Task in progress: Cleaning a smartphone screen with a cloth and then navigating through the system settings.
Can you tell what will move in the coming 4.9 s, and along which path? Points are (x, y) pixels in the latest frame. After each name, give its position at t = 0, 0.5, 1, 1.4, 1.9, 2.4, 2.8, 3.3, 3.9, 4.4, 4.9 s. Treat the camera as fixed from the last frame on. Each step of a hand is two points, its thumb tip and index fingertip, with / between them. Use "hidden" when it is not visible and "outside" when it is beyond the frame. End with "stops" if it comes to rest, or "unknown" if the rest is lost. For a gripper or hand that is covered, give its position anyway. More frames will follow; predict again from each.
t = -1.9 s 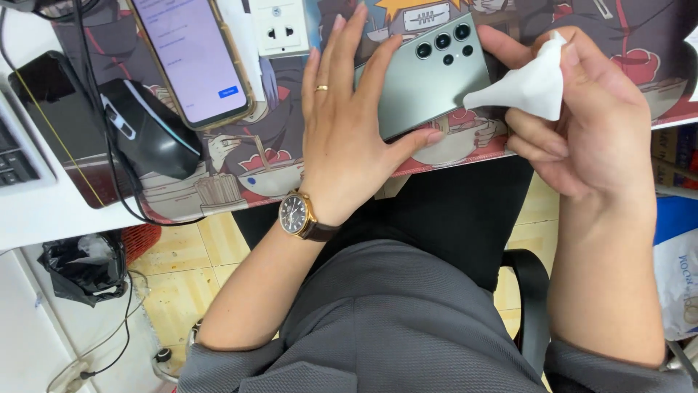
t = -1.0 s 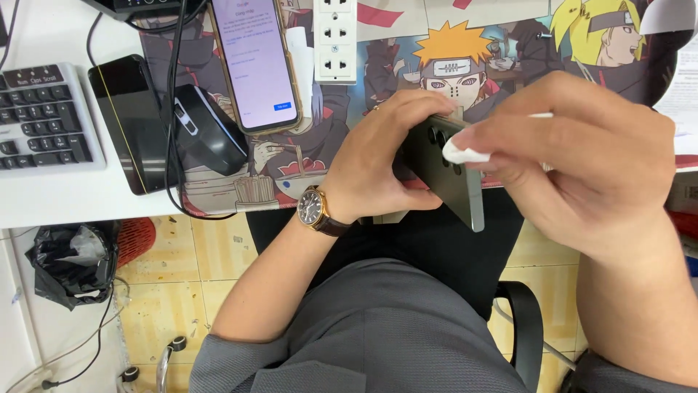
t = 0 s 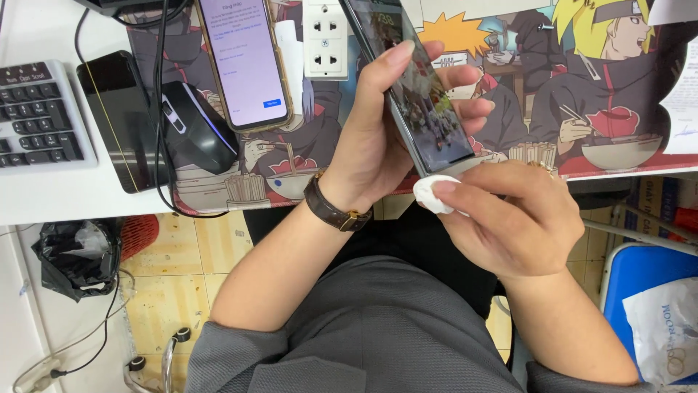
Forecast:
dark green smartphone: (412, 87) (373, 203) (378, 279) (363, 283) (391, 345) (380, 373) (369, 379) (379, 360) (342, 246) (369, 248) (366, 253)
white cleaning cloth: (434, 193) (491, 210) (366, 294) (348, 352) outside (401, 359) (393, 335) (399, 264) (406, 337) (335, 297) (399, 179)
left hand: (403, 47)/(446, 52) (394, 235)/(410, 186) (384, 328)/(389, 254) (370, 326)/(378, 265) (385, 386)/(398, 298) outside/(402, 322) outside/(384, 316) (381, 379)/(397, 304) (314, 265)/(386, 223) (336, 271)/(387, 240) (318, 275)/(412, 249)
right hand: (436, 187)/(445, 187) (487, 205)/(495, 202) (381, 298)/(366, 290) (360, 350)/(345, 347) outside (418, 333)/(395, 331) (395, 330)/(377, 322) (389, 279)/(381, 266) (418, 348)/(415, 330) (343, 276)/(348, 282) (394, 170)/(402, 178)

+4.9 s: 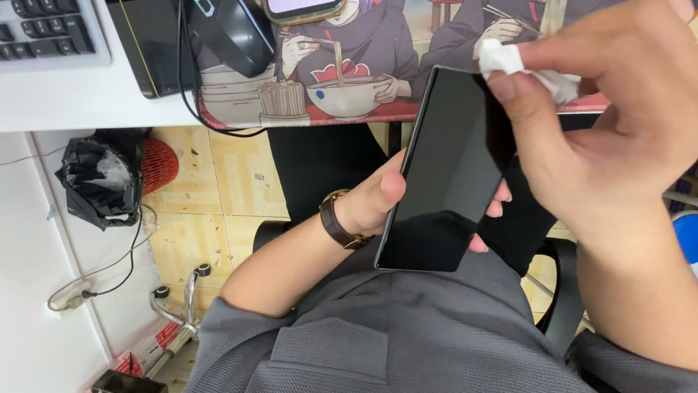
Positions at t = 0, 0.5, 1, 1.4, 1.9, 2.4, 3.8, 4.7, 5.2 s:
dark green smartphone: (449, 169) (467, 123) (458, 132) (468, 146) (456, 149) (442, 142) (427, 27) (407, 37) (402, 20)
white cleaning cloth: (513, 66) (428, 188) (472, 251) (464, 222) (545, 69) (446, 191) outside outside outside
left hand: (394, 187)/(500, 172) (431, 104)/(479, 126) (449, 106)/(497, 102) (467, 132)/(511, 125) (424, 170)/(499, 149) (397, 158)/(493, 110) outside (324, 41)/outside (329, 5)/outside
right hand: (507, 53)/(519, 63) (421, 188)/(428, 191) (479, 241)/(462, 243) (464, 214)/(463, 216) (531, 80)/(536, 75) (467, 174)/(456, 186) outside outside outside

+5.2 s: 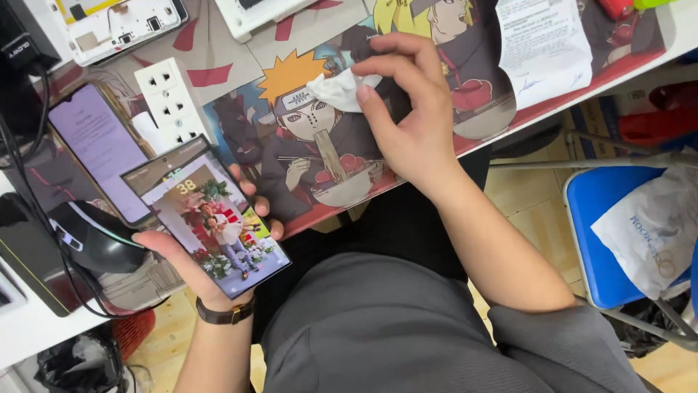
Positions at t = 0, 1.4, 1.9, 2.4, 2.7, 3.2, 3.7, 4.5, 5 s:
dark green smartphone: (207, 218) (236, 219) (245, 216) (246, 215) (245, 213) (242, 215) (245, 213) (257, 219) (244, 220)
left hand: (142, 245)/(237, 173) (180, 232)/(266, 184) (200, 226)/(257, 212) (202, 222)/(259, 202) (190, 226)/(268, 200) (194, 223)/(249, 202) (197, 223)/(258, 203) (209, 234)/(278, 205) (193, 231)/(274, 198)
right hand: (365, 92)/(358, 80) (279, 248)/(270, 186) (254, 310)/(226, 243) (249, 293)/(235, 229) (256, 297)/(233, 231) (260, 323)/(240, 259) (258, 306)/(238, 226) (270, 271)/(239, 182) (276, 253)/(261, 187)

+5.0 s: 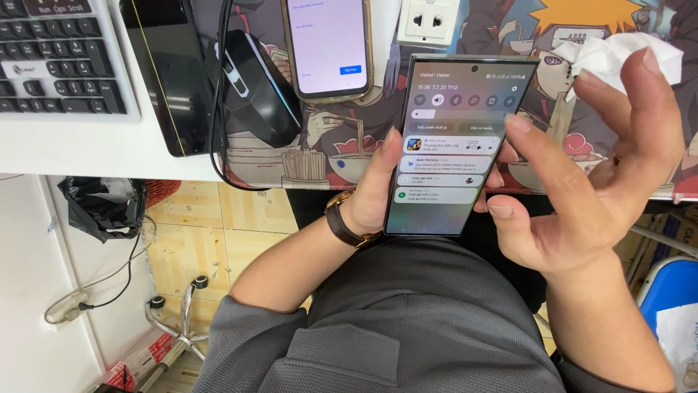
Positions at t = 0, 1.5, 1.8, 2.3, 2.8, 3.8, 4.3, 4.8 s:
dark green smartphone: (454, 147) (443, 135) (444, 135) (445, 132) (445, 133) (453, 137) (456, 148) (458, 148)
left hand: (394, 132)/(495, 138) (387, 118)/(495, 108) (388, 117)/(500, 104) (387, 114)/(498, 102) (386, 113)/(489, 102) (395, 126)/(470, 135) (398, 141)/(492, 140) (403, 139)/(470, 132)
right hand: (505, 208)/(515, 122) (456, 273)/(439, 211) (489, 284)/(478, 215) (434, 298)/(415, 224) (487, 272)/(474, 155) (494, 268)/(462, 194) (498, 223)/(531, 87) (503, 258)/(475, 167)

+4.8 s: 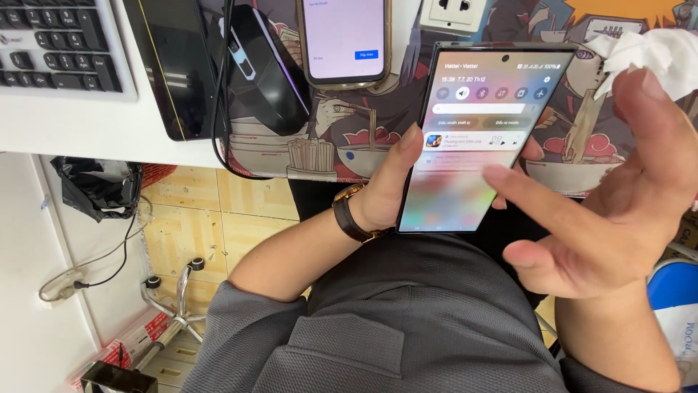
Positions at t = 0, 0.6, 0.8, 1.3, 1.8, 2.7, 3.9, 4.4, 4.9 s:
dark green smartphone: (478, 140) (476, 137) (477, 139) (471, 128) (473, 132) (473, 134) (456, 136) (473, 146) (474, 145)
left hand: (419, 129)/(491, 123) (414, 126)/(497, 135) (417, 128)/(493, 130) (411, 110)/(527, 102) (415, 116)/(490, 103) (419, 117)/(488, 107) (393, 121)/(519, 109) (423, 138)/(520, 129) (424, 136)/(522, 126)
right hand: (526, 262)/(499, 162) (506, 216)/(531, 105) (495, 222)/(519, 102) (523, 234)/(509, 163) (472, 246)/(477, 132) (455, 239)/(453, 115) (593, 187)/(551, 87) (643, 180)/(560, 123) (624, 182)/(555, 118)

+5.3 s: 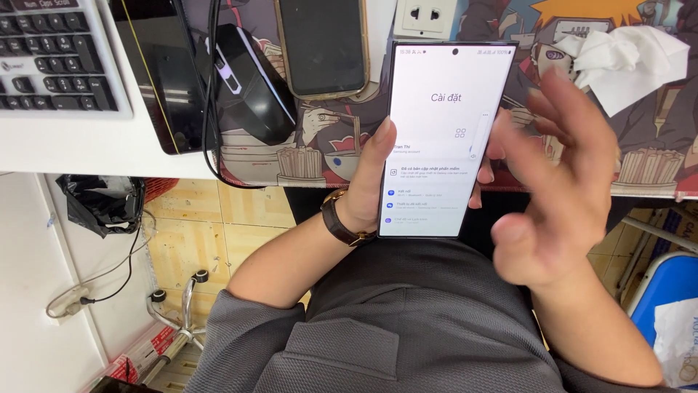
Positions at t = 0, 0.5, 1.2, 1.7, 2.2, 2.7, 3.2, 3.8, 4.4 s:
left hand: (390, 124)/(483, 117) (389, 122)/(498, 109) (390, 129)/(502, 112) (398, 131)/(489, 124) (394, 131)/(491, 120) (390, 132)/(504, 111) (388, 132)/(502, 111) (392, 112)/(494, 121) (397, 135)/(496, 125)
right hand: (518, 226)/(502, 130) (505, 269)/(481, 180) (550, 203)/(528, 126) (510, 217)/(501, 105) (519, 195)/(510, 92) (589, 173)/(558, 86) (559, 157)/(524, 100) (524, 148)/(497, 117) (526, 147)/(500, 122)

